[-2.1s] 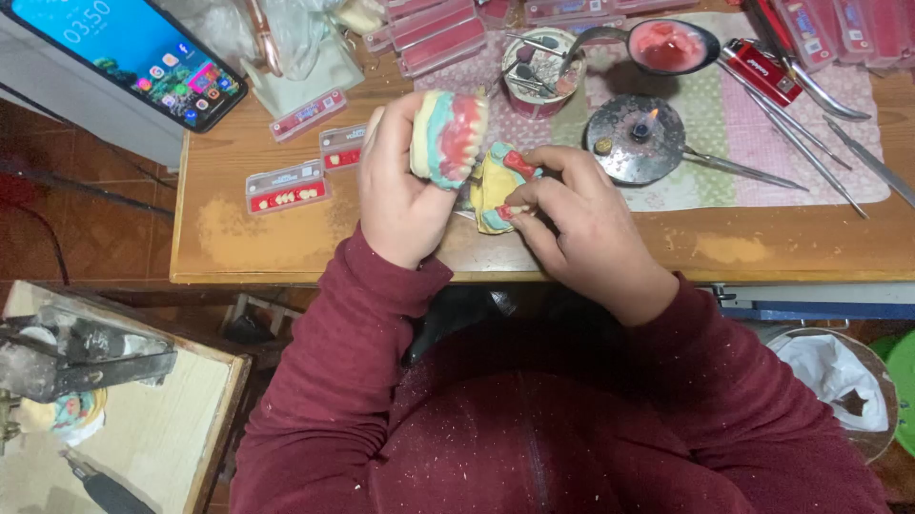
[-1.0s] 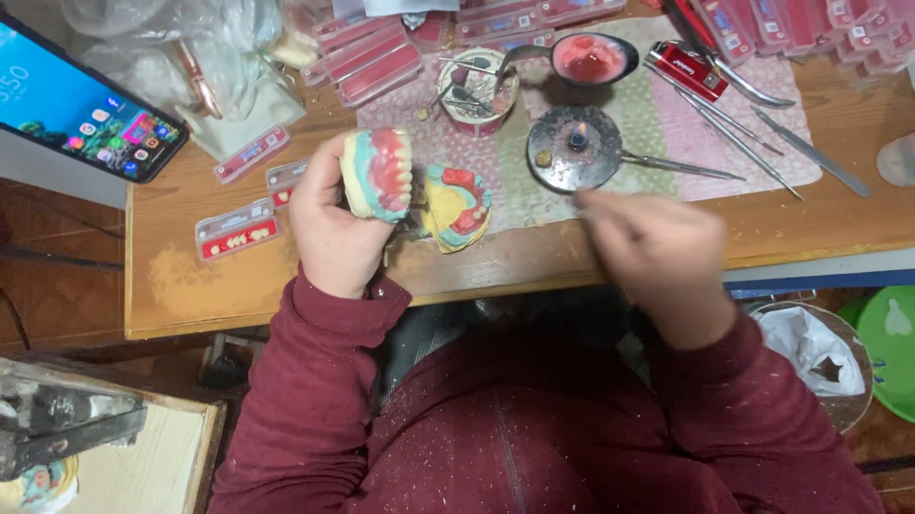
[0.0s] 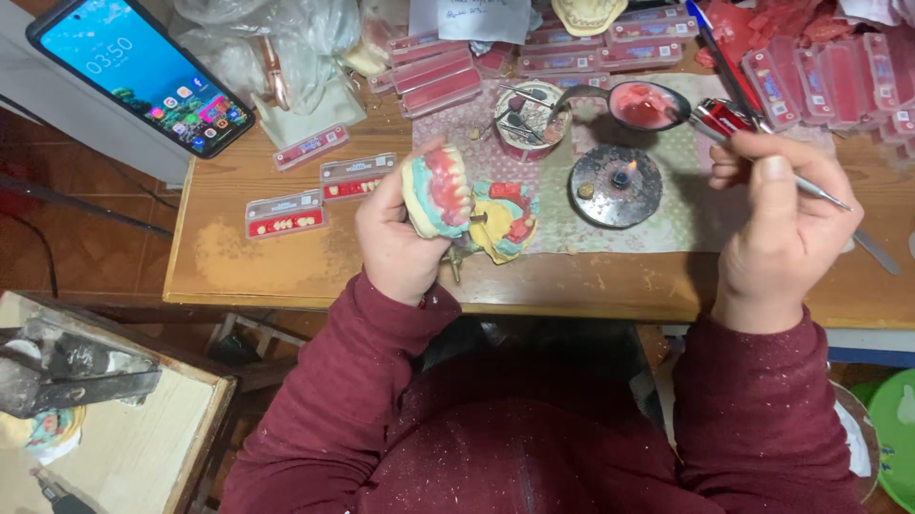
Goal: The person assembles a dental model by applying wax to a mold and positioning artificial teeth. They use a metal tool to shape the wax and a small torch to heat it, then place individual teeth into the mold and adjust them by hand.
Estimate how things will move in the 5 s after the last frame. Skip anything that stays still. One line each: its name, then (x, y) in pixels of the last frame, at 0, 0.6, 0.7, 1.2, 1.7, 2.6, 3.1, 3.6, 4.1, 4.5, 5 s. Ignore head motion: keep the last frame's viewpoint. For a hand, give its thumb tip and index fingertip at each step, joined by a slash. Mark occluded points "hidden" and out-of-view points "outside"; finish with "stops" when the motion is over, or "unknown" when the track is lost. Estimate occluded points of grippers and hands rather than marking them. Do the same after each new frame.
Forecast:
dental models on hinged articulator: (457, 206) (461, 208) (460, 207) (456, 211) (441, 208) (424, 209) (422, 207) (428, 209) (447, 213) (446, 207) (452, 203)
metal wax spatula: (775, 168) (756, 166) (757, 163) (768, 158) (740, 180) (611, 258) (610, 260) (721, 199) (729, 201) (727, 201) (795, 156)
left hand: (474, 208)/(439, 145) (475, 212)/(443, 147) (475, 211)/(442, 146) (473, 211)/(440, 148) (457, 203)/(428, 155) (412, 188)/(372, 137) (403, 181)/(381, 141) (417, 188)/(381, 137) (459, 198)/(434, 151) (448, 186)/(418, 141) (458, 187)/(429, 129)
right hand: (767, 153)/(748, 149) (765, 164)/(733, 165) (765, 161)/(731, 169) (805, 158)/(757, 162) (782, 173)/(740, 185) (635, 272)/(607, 265) (643, 274)/(614, 268) (769, 207)/(731, 209) (773, 190)/(727, 193) (772, 191)/(726, 192) (831, 140)/(782, 151)

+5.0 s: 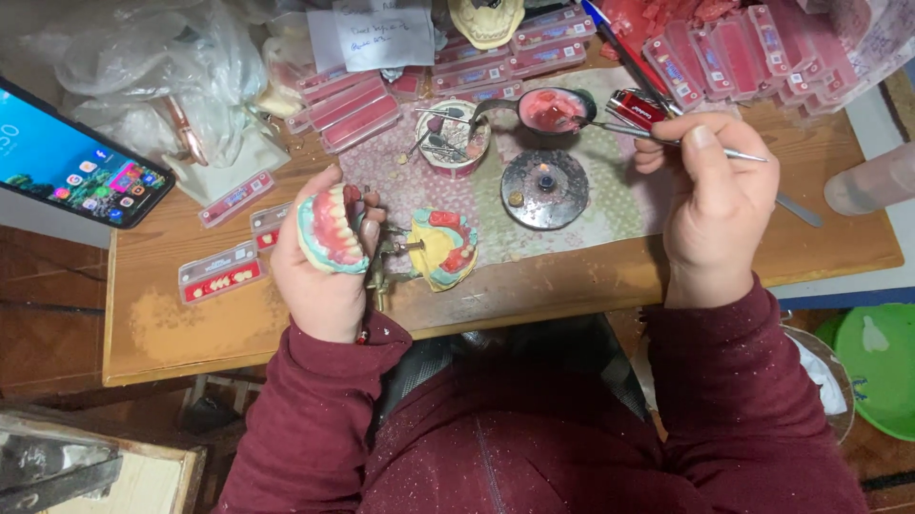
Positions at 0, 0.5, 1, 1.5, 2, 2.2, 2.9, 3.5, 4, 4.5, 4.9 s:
metal wax spatula: (678, 143) (718, 142) (680, 140) (682, 144) (711, 162) (689, 176) (628, 205) stops
small artificial tooth: hidden hidden hidden hidden hidden hidden (515, 265) (472, 268) (442, 278) (447, 278) (450, 276)
left hand: (378, 223)/(336, 173) (375, 220)/(333, 172) (379, 218)/(336, 174) (381, 221)/(338, 176) (379, 219)/(335, 176) (373, 223)/(329, 174) (360, 217)/(318, 161) (364, 220)/(325, 163) (368, 220)/(328, 166) stops
right hand: (703, 125)/(667, 140) (742, 132)/(703, 142) (722, 123)/(675, 141) (701, 144)/(670, 144) (721, 168)/(697, 160) (701, 200)/(694, 156) (518, 270)/(520, 253) (476, 272)/(476, 257) (448, 287)/(444, 272) (449, 284)/(449, 273) (453, 285)/(453, 273)

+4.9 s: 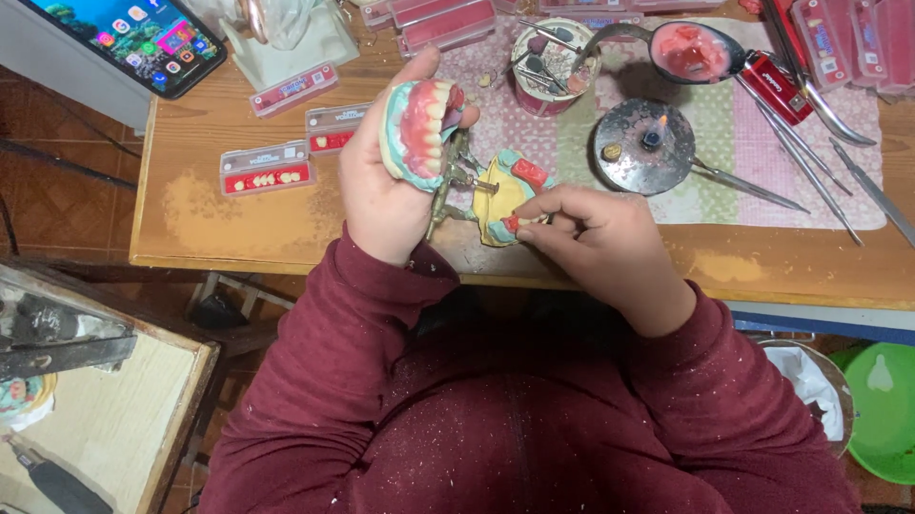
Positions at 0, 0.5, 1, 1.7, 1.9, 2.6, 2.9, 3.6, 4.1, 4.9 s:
dental models on hinged articulator: (453, 167) (450, 167) (450, 168) (450, 169) (449, 169) (450, 169) (450, 169) (529, 209) (541, 230) (545, 222)
left hand: (457, 137)/(430, 67) (450, 136)/(427, 71) (449, 135)/(426, 72) (445, 138)/(426, 80) (448, 137)/(426, 80) (450, 136)/(424, 70) (448, 135)/(418, 72) (517, 155)/(529, 128) (523, 171)/(519, 164) (503, 230)/(532, 153)
right hand: (525, 234)/(527, 220) (523, 230)/(525, 215) (523, 233)/(525, 218) (523, 233)/(525, 219) (523, 232)/(522, 218) (522, 231)/(521, 218) (526, 245)/(527, 182) (503, 298)/(596, 126) (520, 309)/(557, 150) (517, 295)/(558, 146)

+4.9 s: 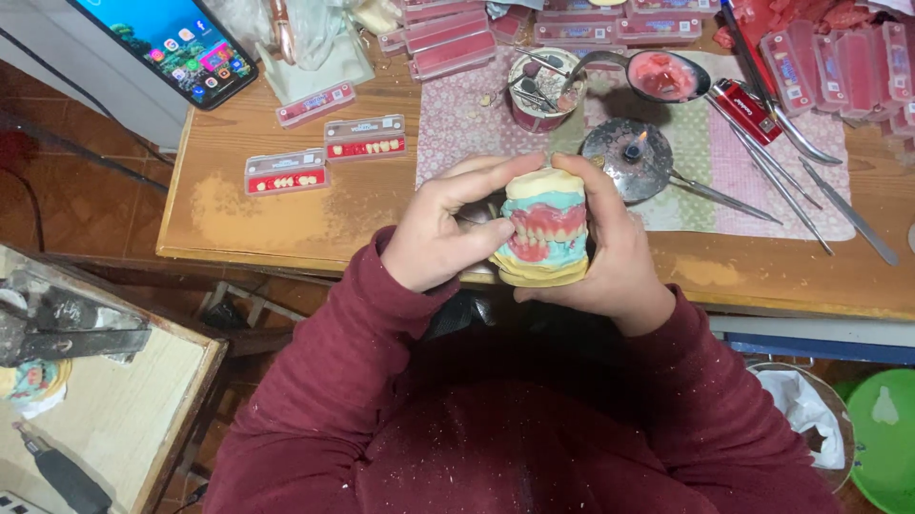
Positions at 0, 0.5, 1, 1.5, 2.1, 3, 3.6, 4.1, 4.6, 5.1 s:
dental models on hinged articulator: (545, 227) (543, 227) (602, 228) (610, 213) (581, 222) (622, 192) (623, 197) (570, 196) (561, 182) (550, 181)
metal wax spatula: (722, 198) (722, 198) (722, 198) (722, 198) (722, 198) (722, 198) (722, 198) (722, 198) (734, 189) (696, 215)
plastic bottle alcohol torch: outside outside outside outside (654, 251) (670, 272) (691, 274) outside outside outside
left hand: (506, 232)/(535, 163) (499, 226)/(526, 166) (538, 271)/(618, 145) (550, 234)/(645, 124) (528, 253)/(619, 150) (554, 233)/(648, 122) (569, 233)/(642, 134) (540, 255)/(536, 150) (545, 242)/(529, 148) (535, 238)/(515, 150)
right hand: (517, 296)/(558, 158) (516, 297)/(560, 159) (607, 319)/(680, 178) outside (630, 282)/(687, 222) (650, 305)/(701, 241) (657, 305)/(713, 248) outside (773, 205)/(773, 211) (703, 209)/(732, 175)

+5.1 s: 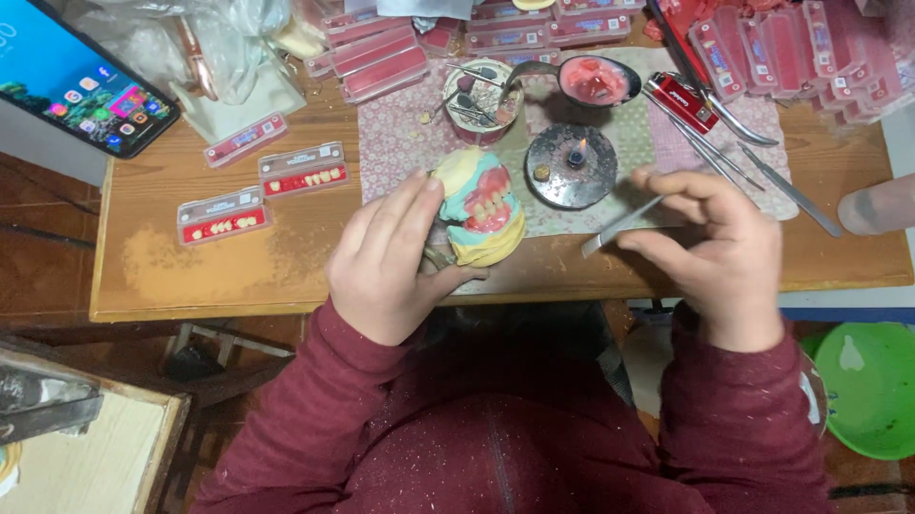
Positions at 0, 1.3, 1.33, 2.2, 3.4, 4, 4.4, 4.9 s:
dental models on hinged articulator: (478, 208) (491, 181) (493, 179) (496, 186) (489, 180) (493, 185) stops
metal wax spatula: (629, 220) (707, 128) (706, 125) (686, 123) (666, 159) (609, 214) (602, 211) (703, 121)
left hand: (474, 265)/(434, 185) (471, 241)/(450, 163) (474, 240)/(451, 163) (473, 244)/(459, 168) (473, 235)/(448, 163) (482, 251)/(447, 164) stops
right hand: (632, 217)/(653, 182) (727, 112)/(699, 117) (721, 111)/(694, 114) (704, 107)/(662, 100) (695, 152)/(660, 145) (636, 210)/(596, 207) (632, 205)/(593, 205) (728, 110)/(696, 108)

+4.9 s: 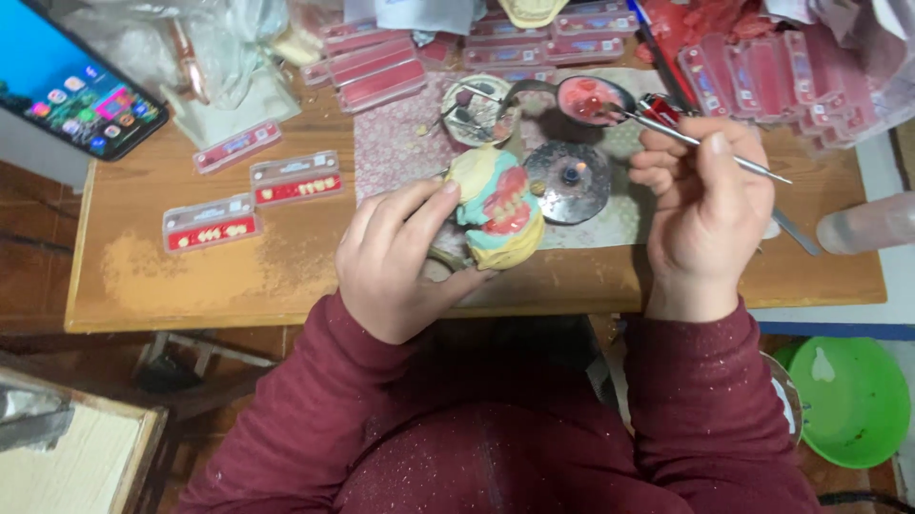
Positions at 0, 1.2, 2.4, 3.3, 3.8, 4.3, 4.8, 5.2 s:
metal wax spatula: (701, 144) (680, 145) (667, 199) (607, 237) (621, 241) (633, 235) (621, 234) (658, 180)
right hand: (726, 135)/(694, 132) (705, 130)/(662, 124) (693, 188)/(657, 186) (643, 231)/(603, 229) (651, 238)/(611, 233) (665, 227)/(625, 225) (653, 229)/(619, 232) (687, 168)/(649, 165)

